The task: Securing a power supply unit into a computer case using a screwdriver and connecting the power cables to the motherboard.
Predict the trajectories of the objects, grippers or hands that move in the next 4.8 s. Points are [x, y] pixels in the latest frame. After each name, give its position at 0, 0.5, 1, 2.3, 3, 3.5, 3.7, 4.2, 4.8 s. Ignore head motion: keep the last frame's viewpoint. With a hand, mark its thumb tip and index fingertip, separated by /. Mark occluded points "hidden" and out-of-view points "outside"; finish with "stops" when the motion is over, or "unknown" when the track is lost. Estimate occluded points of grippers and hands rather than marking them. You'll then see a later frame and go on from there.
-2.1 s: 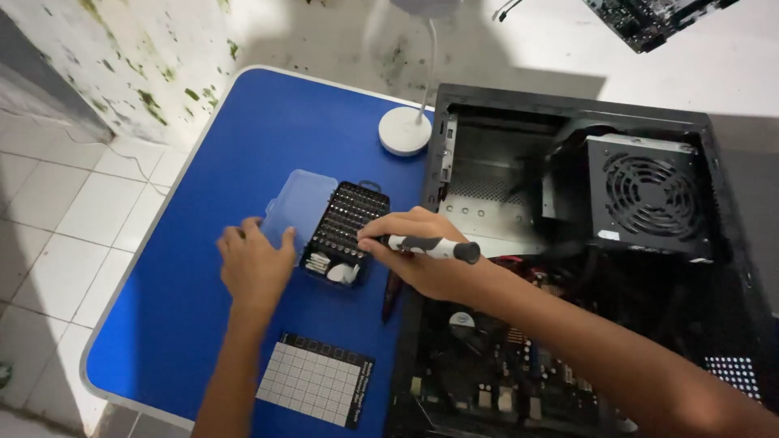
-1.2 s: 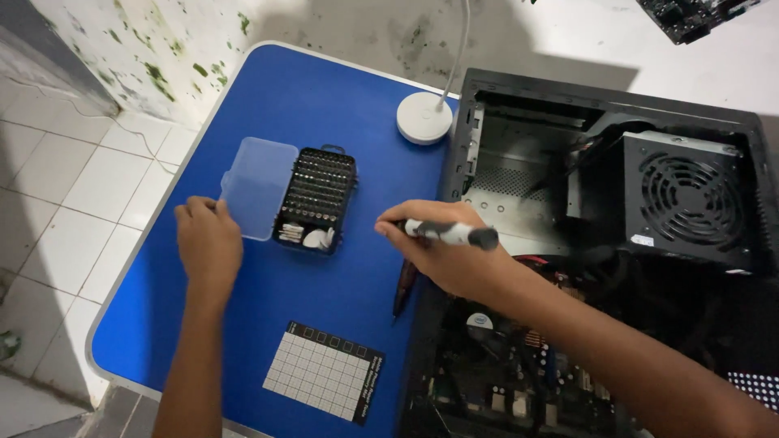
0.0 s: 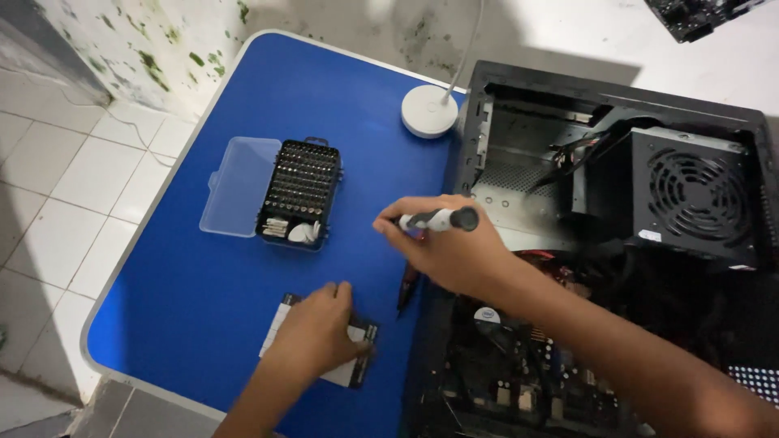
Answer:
black and white precision screwdriver: [433, 220] [518, 186] outside outside [760, 96] [690, 31] [620, 25] [576, 27] [600, 36]
white gridded magnetic screw mat: [318, 342] [324, 336] [346, 318] stops
left hand: [371, 353]/[349, 310] [374, 320]/[351, 310] [533, 233]/[507, 231] [628, 144]/[638, 129] [639, 154]/[654, 140] [617, 95]/[619, 69] [561, 104]/[542, 109] [528, 99]/[519, 99] [490, 82]/[508, 78]
right hand: [378, 226]/[381, 226] [418, 214]/[412, 227] [725, 185]/[716, 206] [731, 104]/[715, 130] [703, 107]/[691, 131] [621, 62]/[611, 92] [566, 55]/[577, 98] [560, 46]/[547, 44] [579, 51]/[560, 50]

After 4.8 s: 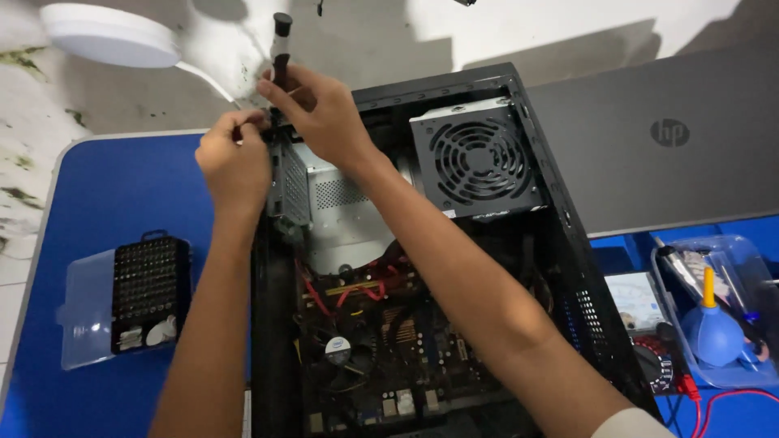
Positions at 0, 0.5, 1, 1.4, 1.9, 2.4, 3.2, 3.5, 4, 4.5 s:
black and white precision screwdriver: [280, 68] [274, 75] [271, 81] [262, 81] [241, 82] [225, 79] [238, 83] [247, 84] [248, 90] [240, 87]
left hand: [246, 126]/[265, 115] [243, 128]/[263, 120] [238, 130]/[264, 118] [268, 132]/[272, 116] [276, 120]/[272, 126] [255, 114]/[251, 122] [263, 112]/[252, 124] [267, 123]/[258, 130] [264, 119]/[257, 106] [262, 109]/[251, 114]
right hand: [262, 89]/[257, 90] [257, 100]/[259, 103] [249, 100]/[252, 87] [243, 101]/[255, 99] [232, 111]/[242, 90] [228, 106]/[221, 89] [240, 102]/[234, 68] [239, 103]/[244, 97] stops

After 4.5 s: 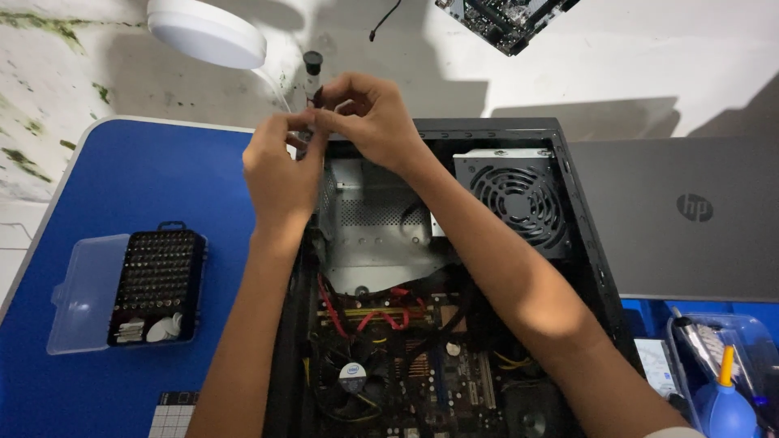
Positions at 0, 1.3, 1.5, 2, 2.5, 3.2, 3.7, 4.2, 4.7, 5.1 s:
right hand: [310, 115]/[317, 108] [308, 113]/[303, 85] [308, 113]/[310, 90] [309, 116]/[310, 104] [318, 103]/[310, 79] [314, 105]/[305, 75] [309, 112]/[308, 68] [303, 114]/[290, 86] [299, 123]/[322, 107] [305, 118]/[331, 120]

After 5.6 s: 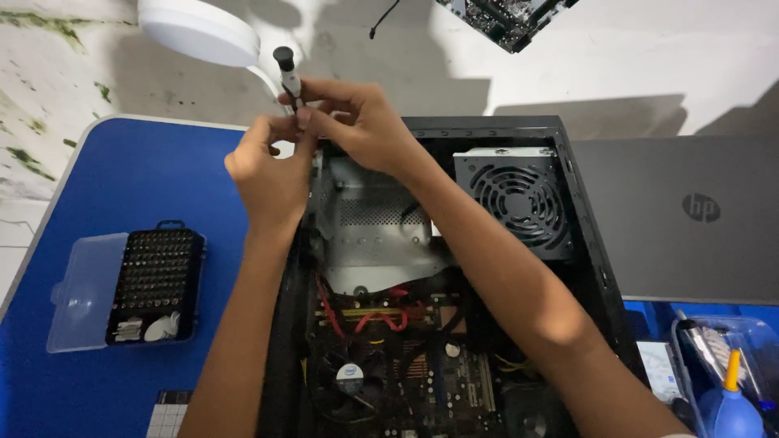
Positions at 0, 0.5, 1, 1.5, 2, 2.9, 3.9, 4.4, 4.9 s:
black and white precision screwdriver: [293, 95] [287, 101] [302, 101] [310, 105] [292, 93] [310, 108] [306, 106] [310, 102] [315, 106]
left hand: [310, 117]/[297, 134] [303, 116]/[300, 131] [302, 122]/[297, 127] [313, 133]/[304, 110] [308, 116]/[300, 109] [318, 127]/[309, 125] [316, 123]/[304, 134] [319, 123]/[308, 131] [319, 124]/[309, 116]
right hand: [299, 115]/[282, 88] [298, 112]/[285, 70] [291, 120]/[300, 90] [292, 117]/[338, 108] [295, 112]/[281, 90] [293, 118]/[306, 123] [293, 117]/[307, 120] [299, 112]/[303, 113] [292, 122]/[322, 123]

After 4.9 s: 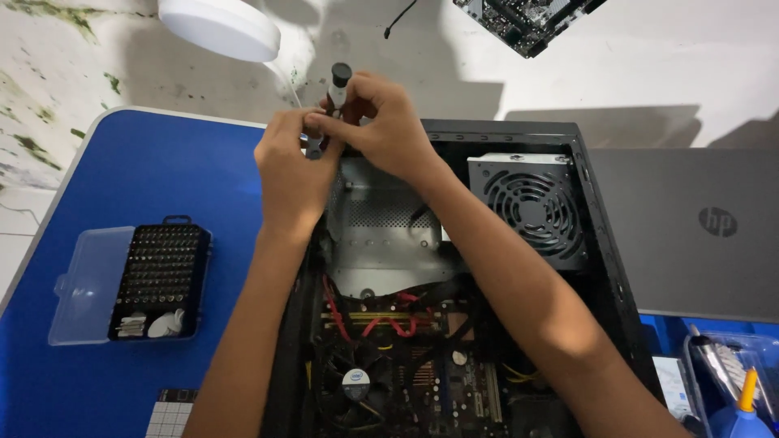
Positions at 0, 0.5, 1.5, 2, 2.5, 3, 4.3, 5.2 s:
black and white precision screwdriver: [335, 106] [333, 99] [323, 101] [339, 96] [336, 90] [334, 85] [335, 91] [356, 97]
left hand: [336, 124]/[327, 116] [336, 126]/[333, 108] [338, 123]/[323, 111] [350, 92]/[328, 61] [353, 71]/[343, 78] [319, 81]/[338, 72] [316, 80]/[343, 66] [364, 95]/[357, 79]
right hand: [311, 121]/[341, 124] [325, 101]/[337, 91] [338, 81]/[320, 48] [338, 76]/[352, 73] [342, 74]/[331, 45] [336, 78]/[316, 46] [336, 85]/[314, 64] [340, 81]/[373, 71]

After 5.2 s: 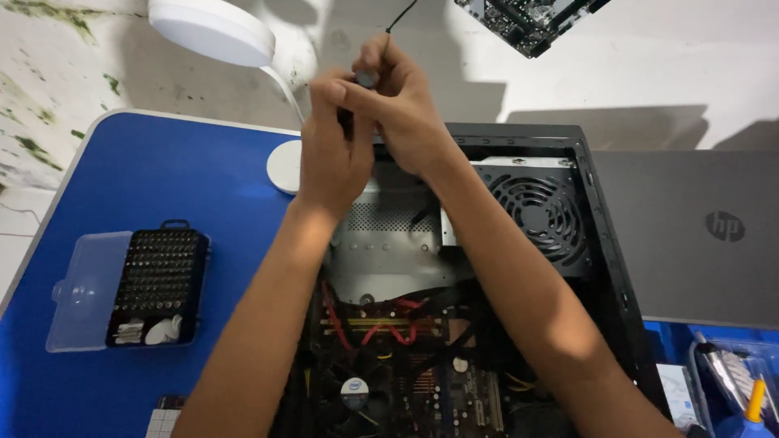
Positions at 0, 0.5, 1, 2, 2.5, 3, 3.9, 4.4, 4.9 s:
black and white precision screwdriver: [354, 103] [361, 104] [341, 107] [348, 117] [339, 126] [384, 90] [364, 109] [354, 113] [343, 110]
left hand: [362, 101]/[355, 85] [366, 106]/[356, 89] [315, 79]/[331, 92] [280, 85]/[314, 115] [276, 86]/[309, 114] [328, 127]/[330, 124] [325, 155]/[326, 147] [329, 153]/[330, 152] [329, 157]/[329, 158]
right hand: [337, 87]/[371, 76] [340, 79]/[385, 86] [323, 109]/[346, 103] [319, 111]/[318, 126] [305, 122]/[308, 135] [391, 44]/[395, 88] [360, 64]/[362, 98] [331, 90]/[334, 108] [318, 106]/[325, 98]

